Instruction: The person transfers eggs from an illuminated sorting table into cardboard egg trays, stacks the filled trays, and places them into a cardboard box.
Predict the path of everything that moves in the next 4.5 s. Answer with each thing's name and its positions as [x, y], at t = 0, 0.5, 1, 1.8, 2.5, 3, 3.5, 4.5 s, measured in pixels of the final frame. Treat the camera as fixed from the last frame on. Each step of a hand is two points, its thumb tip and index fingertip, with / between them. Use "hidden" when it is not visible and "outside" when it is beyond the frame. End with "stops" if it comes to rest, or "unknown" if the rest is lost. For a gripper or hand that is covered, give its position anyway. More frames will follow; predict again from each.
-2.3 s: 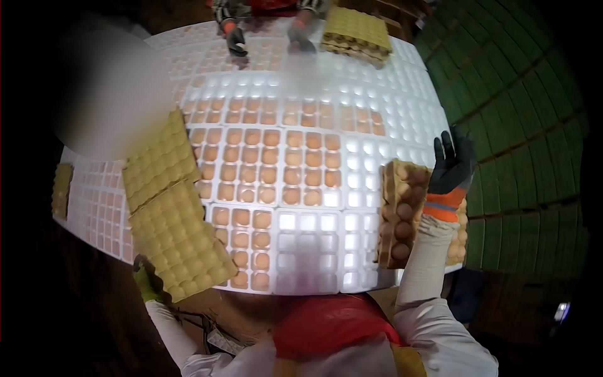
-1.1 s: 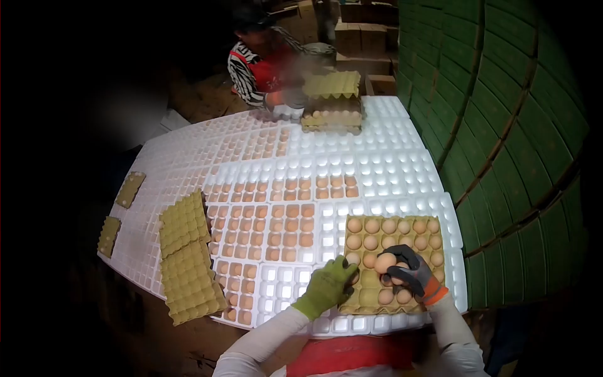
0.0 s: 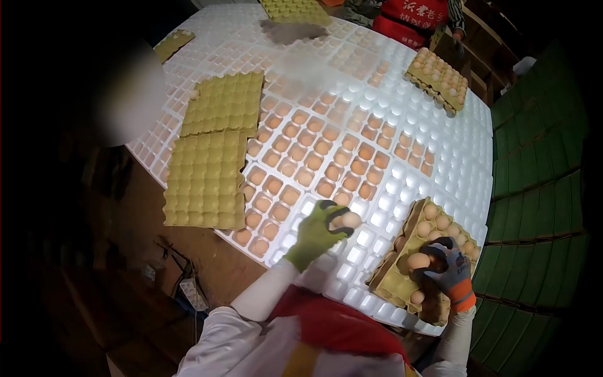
brown egg: [350, 221] [310, 207] stops
brown egg: [418, 261] [328, 217] stops
brown egg: hidden hidden hidden [435, 297] [432, 269] hidden hidden hidden
brown egg: hidden hidden hidden [458, 316] [468, 313] [408, 287] [336, 249] hidden
brown egg: hidden hidden hidden hidden [469, 296] [440, 286] [318, 256] hidden
left hand: [351, 232]/[346, 210] [304, 229]/[309, 215] [302, 250]/[310, 232] [434, 304]/[437, 283] [440, 277]/[448, 255] [433, 273]/[437, 258] [285, 267]/[284, 252] [337, 285]/[347, 269]
right hand: [416, 274]/[424, 253] [336, 226]/[340, 211] [326, 246]/[327, 235] [448, 324]/[465, 312] [470, 305]/[468, 293] [436, 297]/[448, 281] [318, 267]/[325, 251] [441, 307]/[455, 298]

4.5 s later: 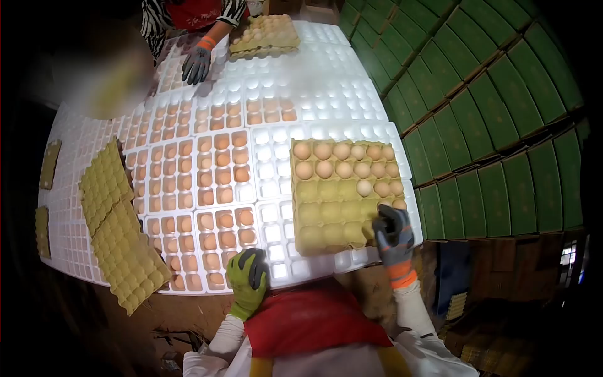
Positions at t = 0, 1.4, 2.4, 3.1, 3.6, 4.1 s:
brown egg: [301, 150] [272, 153] hidden hidden hidden hidden
brown egg: hidden hidden [328, 160] [321, 158] [318, 155] [321, 137]
brown egg: hidden hidden [328, 174] [324, 172] [305, 151] [322, 151]
left hand: [265, 273]/[259, 253] [289, 161]/[277, 138] [267, 145]/[265, 132] [322, 167]/[325, 147] [330, 150]/[322, 131] [348, 136]/[342, 118]
right hand: [376, 227]/[383, 210] [367, 180]/[368, 161] [290, 130]/[285, 124] [343, 159]/[341, 143] [349, 175]/[347, 155] [372, 157]/[374, 147]

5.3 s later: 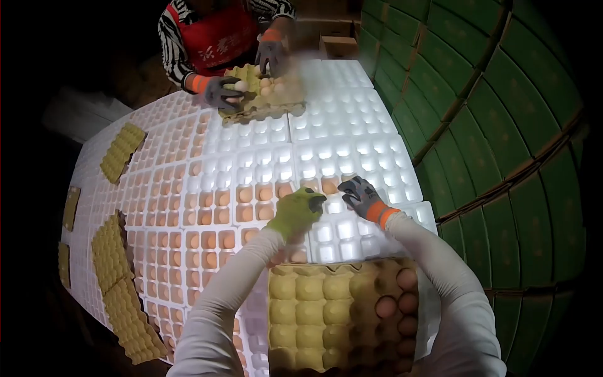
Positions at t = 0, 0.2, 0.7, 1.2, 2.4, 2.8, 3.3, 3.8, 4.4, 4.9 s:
brown egg: [386, 307] [386, 307] [386, 307] [378, 309] [385, 341] hidden hidden hidden hidden hidden
brown egg: [407, 279] [407, 279] [405, 276] [419, 293] [433, 355] [440, 311] hidden hidden hidden hidden
brown egg: [408, 303] [408, 303] [408, 303] [414, 304] [450, 343] [453, 292] [390, 175] hidden hidden hidden
brown egg: [407, 348] [407, 348] [407, 348] [407, 348] [407, 348] [424, 348] hidden hidden hidden hidden
left hand: [321, 211]/[322, 201] [328, 201]/[337, 188] [385, 295]/[394, 269] [400, 331]/[401, 305] [410, 357]/[419, 326] [424, 356]/[432, 334] [384, 184]/[380, 169] [387, 193]/[390, 186] [373, 216]/[380, 201] [289, 371]/[267, 351]
right hand: [344, 195]/[340, 186] [366, 177]/[359, 172] [417, 287]/[419, 268] [415, 311]/[416, 289] [455, 351]/[442, 340] [456, 300]/[448, 288] [395, 175]/[400, 166] [411, 175]/[410, 170] [402, 219]/[408, 198] [414, 333]/[416, 312]

